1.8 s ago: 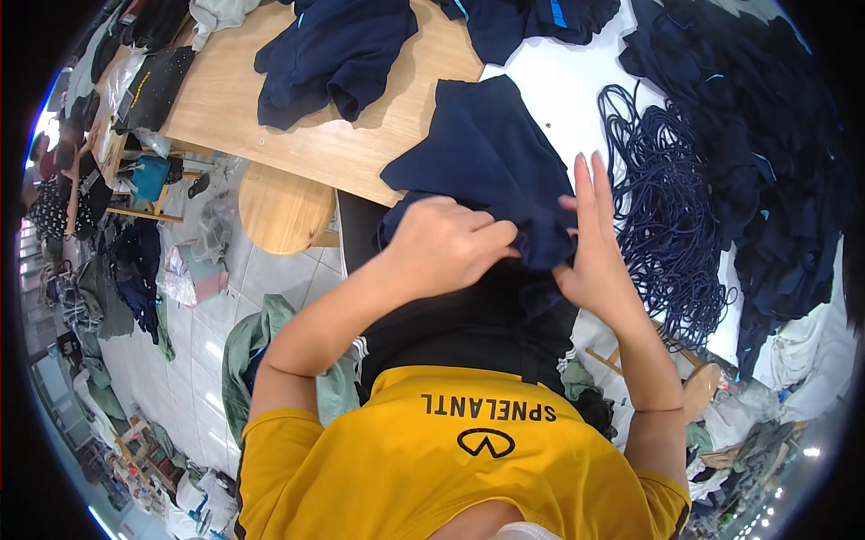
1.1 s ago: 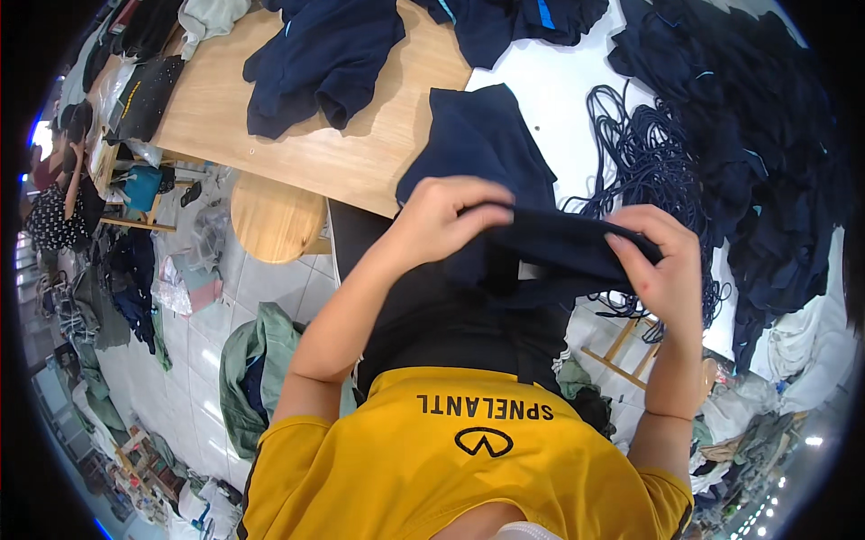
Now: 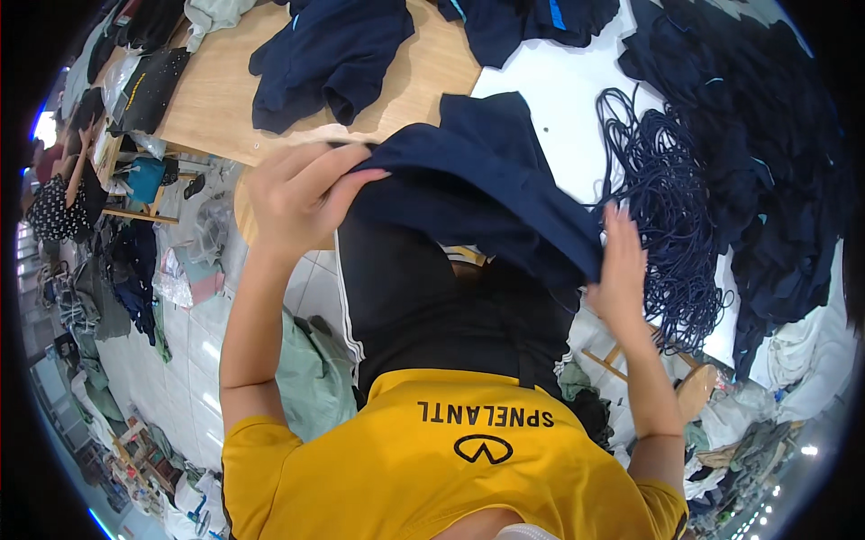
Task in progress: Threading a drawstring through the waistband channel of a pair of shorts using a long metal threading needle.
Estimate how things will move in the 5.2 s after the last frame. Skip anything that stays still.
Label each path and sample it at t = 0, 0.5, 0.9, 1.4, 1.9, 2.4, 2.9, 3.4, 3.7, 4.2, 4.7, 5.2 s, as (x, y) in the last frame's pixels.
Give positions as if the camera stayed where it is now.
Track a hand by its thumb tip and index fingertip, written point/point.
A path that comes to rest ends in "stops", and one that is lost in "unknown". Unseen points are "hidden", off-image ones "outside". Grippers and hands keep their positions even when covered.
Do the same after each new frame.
navy shorts: (487, 182) (503, 205) (502, 218) (504, 220) (501, 218) (485, 208) (492, 213) (482, 204) (495, 214) (498, 198) (526, 129) (584, 139)
long metal threading needle: hidden hidden hidden hidden hidden hidden hidden hidden hidden (484, 210) (125, 214) (185, 158)
navy drawstring: hidden hidden hidden hidden hidden hidden hidden hidden hidden hidden (325, 139) (365, 165)
left hand: (377, 174)/(364, 152) (495, 199)/(525, 171) (487, 296)/(491, 287) (483, 260)/(489, 265) (496, 269)/(496, 277) (500, 294)/(497, 296) (499, 265)/(501, 267) (532, 287)/(529, 282) (481, 245)/(477, 249) (476, 211)/(498, 171) (97, 240)/(99, 214) (121, 177)/(122, 169)
right hand: (587, 282)/(607, 207) (589, 250)/(596, 239) (616, 277)/(637, 281) (622, 262)/(640, 269) (621, 269)/(638, 278) (549, 322)/(558, 279) (587, 292)/(604, 301) (531, 301)/(542, 268) (559, 272)/(577, 286) (549, 249)/(564, 258) (662, 144)/(690, 109) (655, 100)/(658, 73)

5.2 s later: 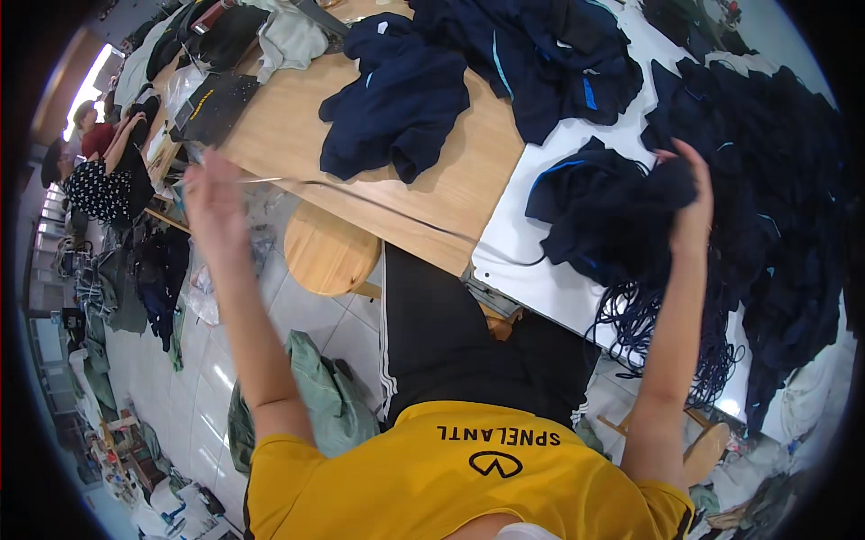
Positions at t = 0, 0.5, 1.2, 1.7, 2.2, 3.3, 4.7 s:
navy shorts: (608, 209) (493, 236) (529, 228) (488, 216) (803, 90) hidden hidden
navy shorts: (396, 105) (396, 105) (396, 105) (396, 105) (404, 98) (465, 146) (465, 146)
long metal threading needle: (257, 180) (405, 157) hidden hidden hidden (416, 206) hidden
navy drawstring: (419, 220) (506, 164) hidden hidden hidden hidden hidden
navy drawstring: hidden hidden hidden hidden hidden (488, 260) (521, 270)
left hand: (193, 177)/(194, 170) (351, 137)/(342, 141) (538, 259)/(516, 187) (444, 194)/(460, 168) (392, 130)/(364, 109) (368, 154)/(381, 137) (551, 319)/(539, 320)
right hand: (667, 172)/(671, 148) (499, 201)/(493, 195) (538, 191)/(535, 169) (507, 261)/(507, 151) unknown

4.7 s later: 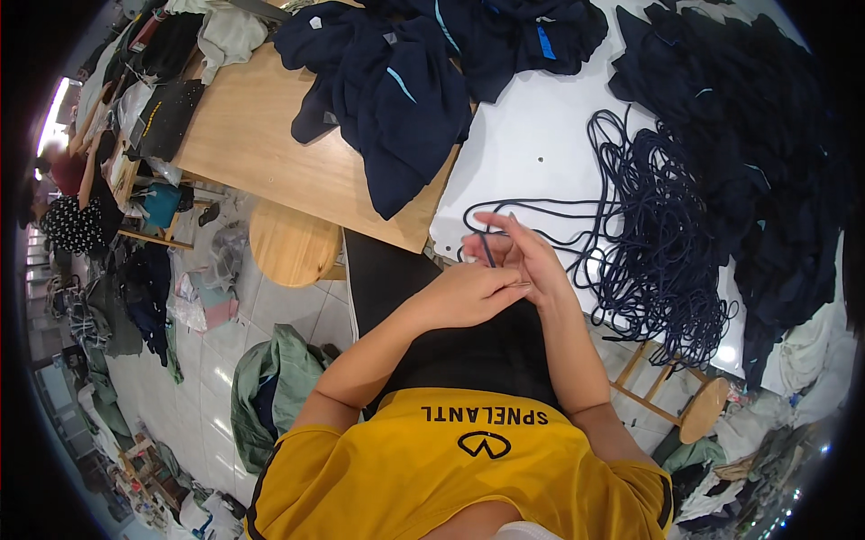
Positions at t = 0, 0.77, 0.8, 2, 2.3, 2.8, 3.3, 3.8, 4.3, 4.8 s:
navy shorts: (403, 119) (403, 119) (403, 119) (403, 119) (403, 119) (403, 119) (413, 111) (389, 150) (382, 155) (441, 162)
long metal threading needle: hidden (419, 208) (418, 209) (423, 213) (427, 220) (428, 246) (664, 177) (549, 174) (482, 153) (599, 104)
navy drawstring: (484, 240) (489, 235) (488, 235) (484, 237) (485, 239) (507, 255) (525, 244) (493, 245) (492, 243) (507, 246)
left hand: (521, 291)/(509, 293) (354, 196)/(379, 172) (354, 197)/(379, 173) (351, 208)/(377, 184) (356, 211)/(384, 188) (367, 219)/(403, 206) (436, 182)/(413, 150) (282, 170)/(308, 155) (323, 174)/(281, 157) (405, 142)/(409, 131)
right hand: (514, 214)/(478, 220) (509, 236)/(510, 243) (509, 236)/(510, 243) (514, 231)/(512, 244) (511, 222)/(504, 236) (538, 192)/(552, 172) (642, 209)/(631, 202) (506, 221)/(527, 202) (466, 185)/(482, 184) (575, 149)/(572, 132)

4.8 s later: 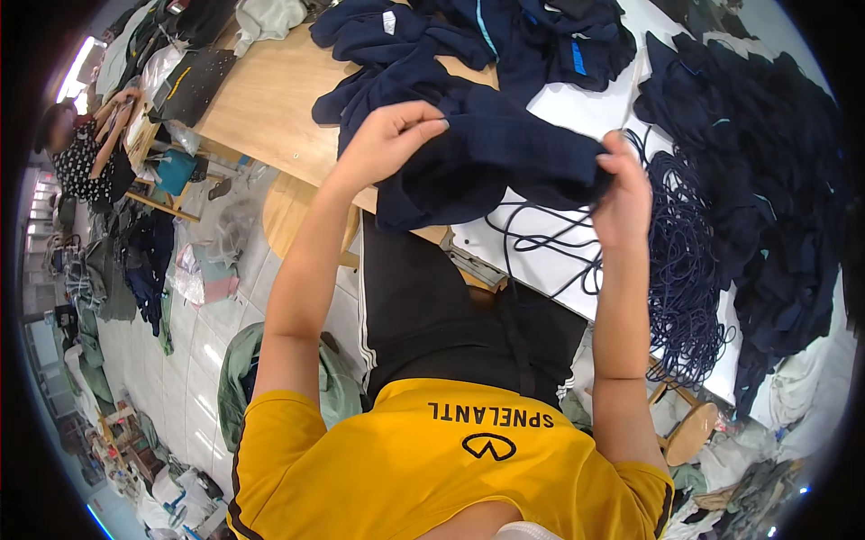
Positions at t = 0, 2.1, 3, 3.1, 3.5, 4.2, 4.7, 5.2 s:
navy shorts: (473, 155) (495, 190) (493, 179) (500, 186) (511, 200) (486, 194) (501, 195) (521, 190)
long metal threading needle: (626, 119) (586, 253) (573, 265) hidden hidden hidden hidden hidden
navy drawstring: (527, 243) (582, 276) (564, 299) (563, 297) (558, 290) hidden hidden hidden
left hand: (441, 131)/(444, 122) (542, 218)/(517, 233) (552, 267)/(557, 245) (518, 256)/(522, 220) (467, 227)/(470, 209) (524, 300)/(514, 287) (426, 229)/(426, 221) (527, 212)/(521, 186)
right hand: (600, 158)/(598, 141) (636, 269)/(624, 256) (543, 269)/(545, 215) (560, 253)/(562, 240) (625, 250)/(633, 264) (535, 278)/(549, 238) (573, 258)/(585, 289) (583, 235)/(587, 217)

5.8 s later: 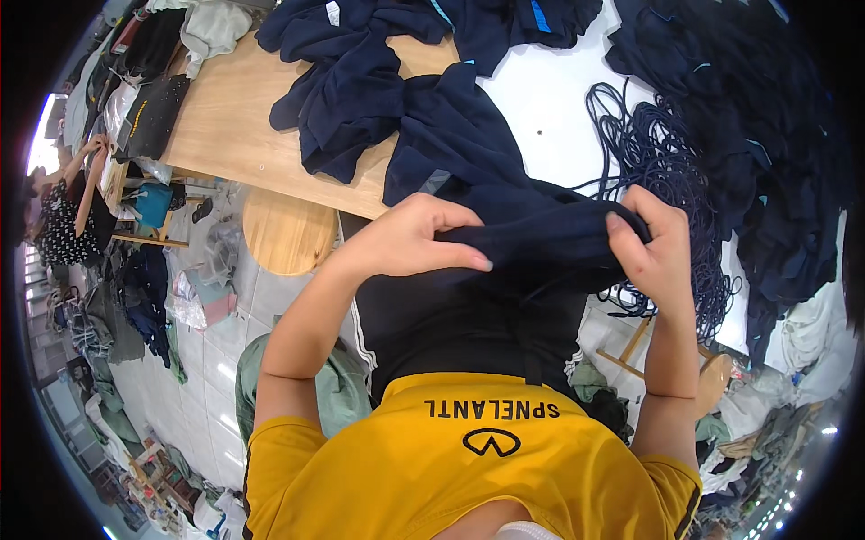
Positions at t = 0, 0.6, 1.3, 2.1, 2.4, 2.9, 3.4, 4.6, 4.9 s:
navy shorts: (487, 189) (457, 176) (415, 208) (444, 194) (428, 208) (405, 218) (368, 200) (487, 233) (487, 231)
left hand: (483, 269)/(485, 248) (517, 300)/(489, 285) (270, 143)/(265, 146) (497, 253)/(482, 243) (502, 270)/(480, 257) (493, 250)/(477, 243) (500, 256)/(468, 252) (458, 315)/(429, 303) (471, 309)/(446, 289)
right hand: (611, 220)/(626, 227) (529, 291)/(496, 210) (546, 339)/(533, 332) (620, 166)/(617, 116) (614, 172)/(619, 162) (492, 249)/(444, 113) (545, 314)/(590, 153) (660, 271)/(673, 282) (618, 269)/(646, 276)

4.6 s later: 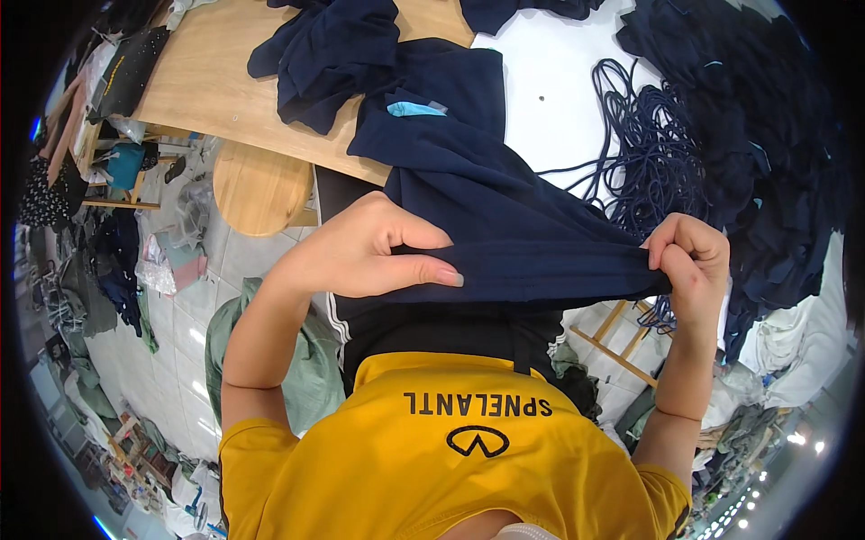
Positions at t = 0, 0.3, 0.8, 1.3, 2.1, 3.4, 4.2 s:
navy shorts: (487, 196) (486, 194) (478, 181) (462, 158) (464, 133) (494, 170) (481, 147)
left hand: (449, 286)/(415, 271) (462, 281)/(434, 256) (446, 256)/(437, 245) (497, 314)/(477, 270) (500, 271)/(499, 255) (480, 269)/(476, 252) (480, 254)/(492, 237)
right hand: (666, 257)/(679, 270) (626, 249)/(655, 261) (602, 264)/(626, 267) (539, 269)/(552, 249) (501, 283)/(510, 236) (633, 262)/(659, 264) (512, 262)/(533, 208)

